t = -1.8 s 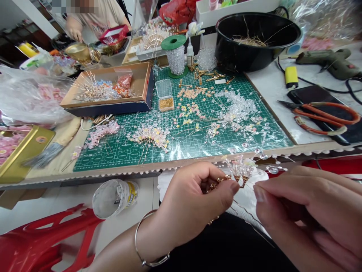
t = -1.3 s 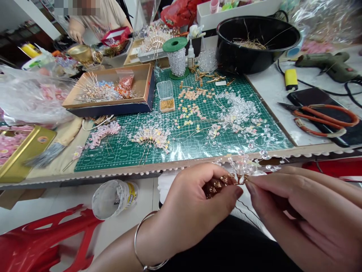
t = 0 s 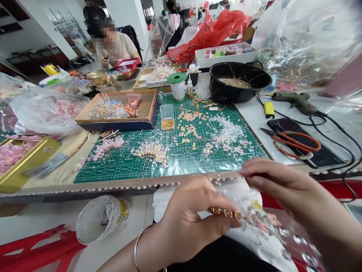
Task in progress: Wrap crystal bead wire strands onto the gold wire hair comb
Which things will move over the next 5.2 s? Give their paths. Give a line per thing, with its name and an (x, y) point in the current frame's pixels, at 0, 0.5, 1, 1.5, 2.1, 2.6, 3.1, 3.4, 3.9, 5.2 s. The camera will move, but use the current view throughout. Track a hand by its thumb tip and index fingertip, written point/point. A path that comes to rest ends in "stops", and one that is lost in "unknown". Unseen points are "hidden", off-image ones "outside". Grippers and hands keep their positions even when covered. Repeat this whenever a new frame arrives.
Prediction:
gold hair comb with crystal beads: (238, 215) (247, 217) (231, 199) (230, 199) (193, 148) (228, 82) (262, 67) (266, 65) (265, 58) (251, 63)
orange-handled scissors: (290, 144) (290, 144) (290, 144) (290, 144) (292, 139) (311, 115) (300, 99) (292, 87) (286, 79) hidden
left hand: (245, 225)/(243, 221) (264, 234)/(249, 231) (245, 207)/(231, 208) (244, 207)/(227, 208) (190, 149)/(182, 164) (219, 92)/(234, 89) (253, 74)/(262, 78) (259, 69)/(261, 75) (259, 61)/(260, 64) (246, 55)/(243, 63)
right hand: (257, 185)/(246, 180) (268, 224)/(256, 220) unknown

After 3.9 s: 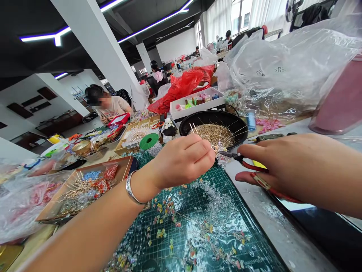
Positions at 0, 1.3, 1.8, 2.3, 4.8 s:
gold hair comb with crystal beads: (215, 150) (207, 140) outside outside outside
orange-handled scissors: (253, 168) hidden (299, 262) outside outside
left hand: (208, 155)/(213, 156) (197, 135)/(200, 138) outside unknown

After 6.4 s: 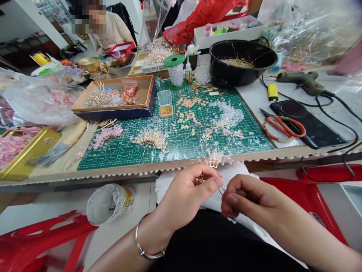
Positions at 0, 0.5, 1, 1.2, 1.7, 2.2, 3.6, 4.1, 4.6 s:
gold hair comb with crystal beads: (209, 166) (204, 160) (202, 155) (204, 155) (201, 156) (235, 203) (220, 175) (221, 184) (225, 186)
crystal bead wire strand: (232, 216) (232, 201) (228, 193) (227, 192) (228, 186) (229, 180) (256, 170) (267, 171) (278, 172)
left hand: (224, 180)/(222, 187) (217, 174)/(216, 179) (218, 171)/(217, 179) (220, 176)/(221, 183) (217, 177)/(215, 184) (222, 211)/(230, 211) (210, 177)/(219, 176) (218, 186)/(217, 184) (226, 190)/(217, 186)
right hand: (224, 194)/(228, 209) (228, 175)/(225, 192) (224, 177)/(213, 189) (225, 186)/(217, 190) (237, 184)/(243, 194) (229, 151)/(229, 161) (256, 157)/(254, 164) unknown

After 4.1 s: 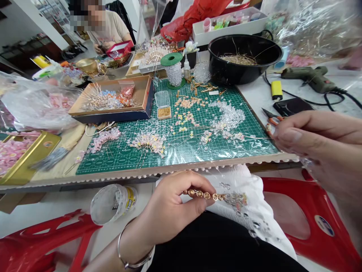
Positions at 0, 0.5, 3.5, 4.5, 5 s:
gold hair comb with crystal beads: (218, 197) (222, 200) (224, 207) (214, 201) (215, 202)
crystal bead wire strand: (268, 185) (281, 187) (241, 204) (234, 193) hidden
left hand: (214, 199)/(213, 197) (223, 206)/(214, 199) (225, 214)/(218, 208) (211, 206)/(203, 199) (208, 205)/(200, 196)

